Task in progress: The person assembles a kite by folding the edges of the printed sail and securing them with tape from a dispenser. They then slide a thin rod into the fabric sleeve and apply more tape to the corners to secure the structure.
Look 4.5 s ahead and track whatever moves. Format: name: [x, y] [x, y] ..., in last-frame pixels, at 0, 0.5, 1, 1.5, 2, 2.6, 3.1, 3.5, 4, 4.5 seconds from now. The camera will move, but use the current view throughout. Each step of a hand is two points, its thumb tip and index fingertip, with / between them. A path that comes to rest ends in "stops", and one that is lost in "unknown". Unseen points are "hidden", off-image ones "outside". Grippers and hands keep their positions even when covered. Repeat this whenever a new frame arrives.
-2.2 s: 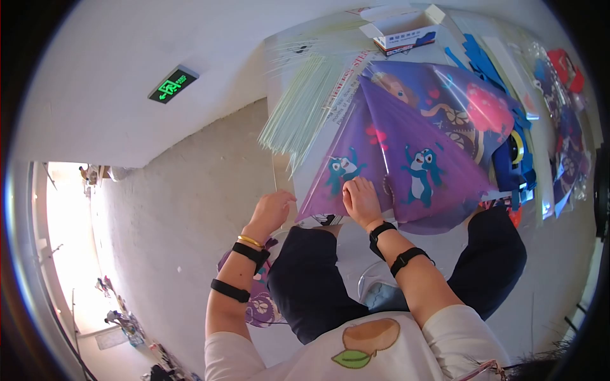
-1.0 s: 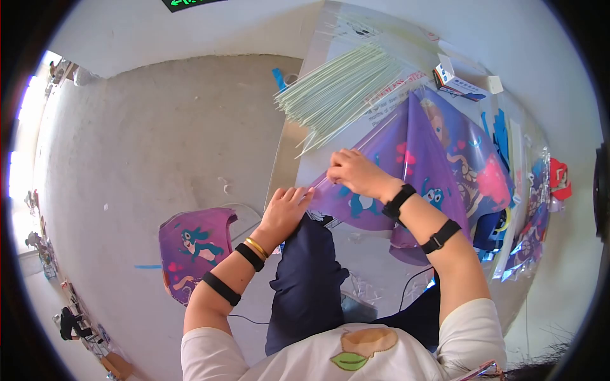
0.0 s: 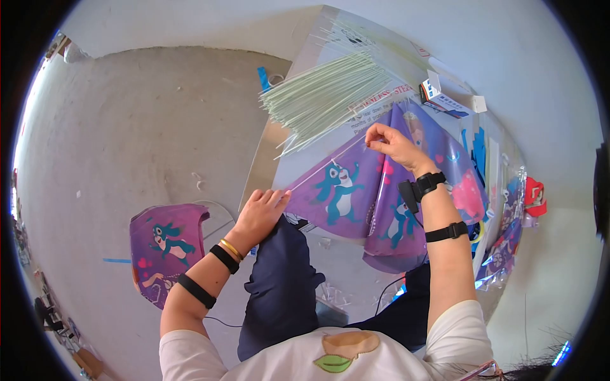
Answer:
left hand: [277, 209]/[288, 192] [274, 211]/[286, 192] [257, 219]/[268, 200] [259, 221]/[271, 199] [264, 215]/[270, 196] [294, 194]/[289, 192] [294, 193]/[286, 185] [290, 193]/[287, 189] [286, 191]/[288, 191] [270, 204]/[276, 196]
right hand: [368, 145]/[368, 143] [328, 166]/[326, 163] [304, 177]/[303, 175] [298, 179]/[297, 179] [297, 180]/[295, 181] [300, 181]/[297, 183] [301, 181]/[299, 183] [307, 165]/[300, 162] [300, 194]/[296, 195] [299, 192]/[298, 195]

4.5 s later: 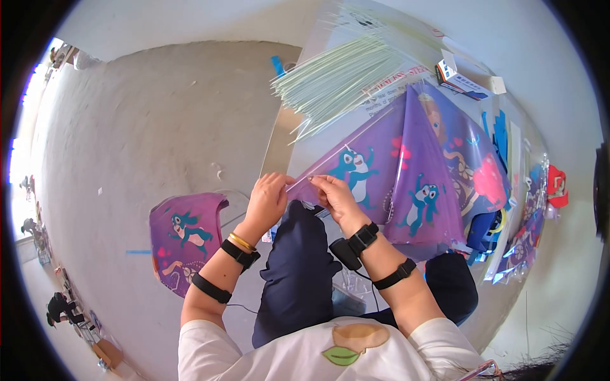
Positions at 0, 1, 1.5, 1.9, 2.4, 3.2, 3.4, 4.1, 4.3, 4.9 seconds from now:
left hand: [283, 190]/[289, 182] [282, 210]/[294, 192] [290, 175]/[289, 170] [309, 168]/[296, 166] [310, 175]/[302, 179] [308, 177]/[302, 179] [311, 173]/[308, 177] [325, 162]/[324, 163] [321, 159]/[319, 161] [316, 172]/[308, 180]
right hand: [313, 177]/[312, 180] [315, 178]/[310, 179] [318, 178]/[310, 178] [321, 181]/[311, 179] [321, 182]/[312, 180] [368, 163]/[363, 149] [370, 158]/[363, 140] [372, 154]/[362, 137] stops

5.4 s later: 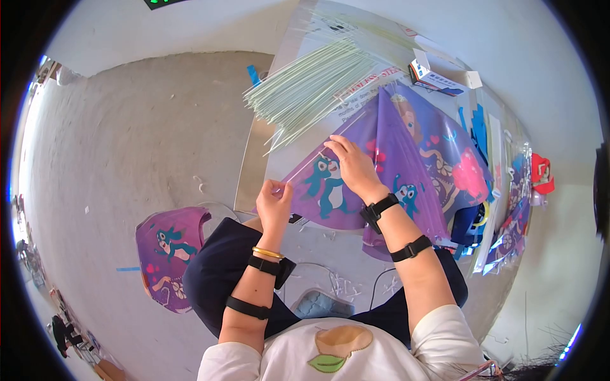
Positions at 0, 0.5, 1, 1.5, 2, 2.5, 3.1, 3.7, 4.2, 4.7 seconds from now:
left hand: [290, 183]/[283, 190] [287, 183]/[282, 189] [282, 184]/[282, 190] [280, 184]/[281, 189] [281, 182]/[281, 188] [283, 182]/[281, 189] [278, 186]/[271, 189] [325, 185]/[319, 160] [328, 183]/[319, 155] [320, 209]/[311, 184]
right hand: [343, 158]/[330, 145] [338, 158]/[325, 148] [337, 159]/[326, 149] [337, 159]/[326, 149] [338, 158]/[325, 149] [338, 159]/[326, 151] [339, 159]/[326, 152] [339, 162]/[328, 151] [340, 166]/[330, 154] [360, 186]/[351, 174]

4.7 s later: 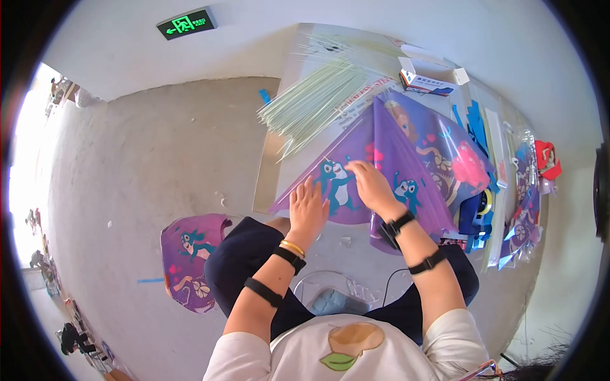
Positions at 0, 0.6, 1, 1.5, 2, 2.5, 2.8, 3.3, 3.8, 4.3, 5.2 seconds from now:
left hand: [326, 203]/[317, 181] [313, 209]/[304, 183] [308, 219]/[295, 192] [342, 276]/[333, 250] [357, 313]/[354, 287] [287, 309]/[279, 294] [293, 294]/[287, 278] [310, 287]/[306, 270] [311, 288]/[307, 272] [315, 289]/[312, 272] [315, 290]/[313, 274]
right hand: [358, 178]/[349, 169] [372, 269]/[367, 260] [370, 278]/[367, 269] [375, 302]/[373, 293] [455, 315]/[459, 309] [485, 256]/[483, 255] [484, 233]/[486, 229] [485, 231]/[482, 234] [485, 250]/[478, 247] [480, 243]/[474, 241] [486, 259]/[484, 260]

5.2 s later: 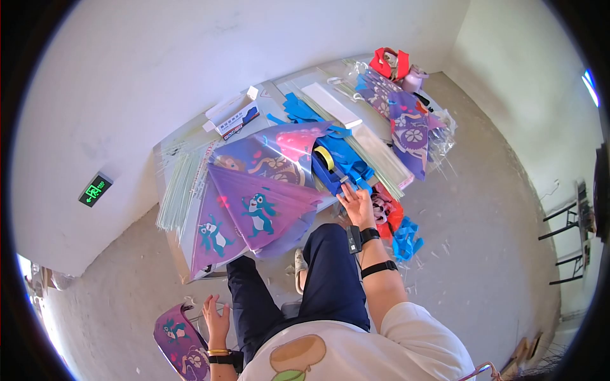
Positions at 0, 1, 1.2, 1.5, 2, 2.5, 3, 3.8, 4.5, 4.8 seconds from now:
strip of clear tape: hidden hidden hidden hidden hidden [356, 198] [357, 194] [353, 214] [188, 277] [186, 274]
right hand: [357, 190]/[357, 192] [364, 198]/[362, 198] [364, 198]/[361, 199] [363, 200]/[360, 202] [362, 200]/[361, 202] [362, 200]/[360, 200] [361, 198]/[359, 199] [354, 217]/[357, 219] [191, 275]/[192, 272] [177, 273]/[179, 270]

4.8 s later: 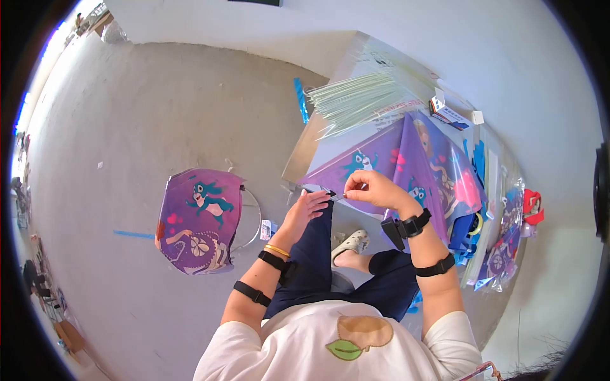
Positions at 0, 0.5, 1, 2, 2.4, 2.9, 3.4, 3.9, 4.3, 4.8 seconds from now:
strip of clear tape: [337, 197] [348, 195] [344, 192] [317, 170] [317, 170] [318, 170] [315, 172] [321, 167] stops
left hand: [307, 192]/[323, 192] [318, 190]/[334, 192] [330, 193]/[328, 190] [306, 175]/[303, 179] [307, 176]/[304, 180] [309, 176]/[305, 180] [302, 181]/[297, 180] [325, 192]/[321, 173] [318, 195]/[317, 174] [306, 200]/[309, 179]
right hand: [347, 197]/[348, 195] [356, 191]/[356, 191] [357, 189]/[357, 189] [326, 165]/[332, 164] [327, 164]/[332, 164] [326, 164]/[331, 163] [328, 162]/[334, 158] [335, 172]/[327, 167] [341, 175]/[325, 167] [365, 166]/[356, 156]

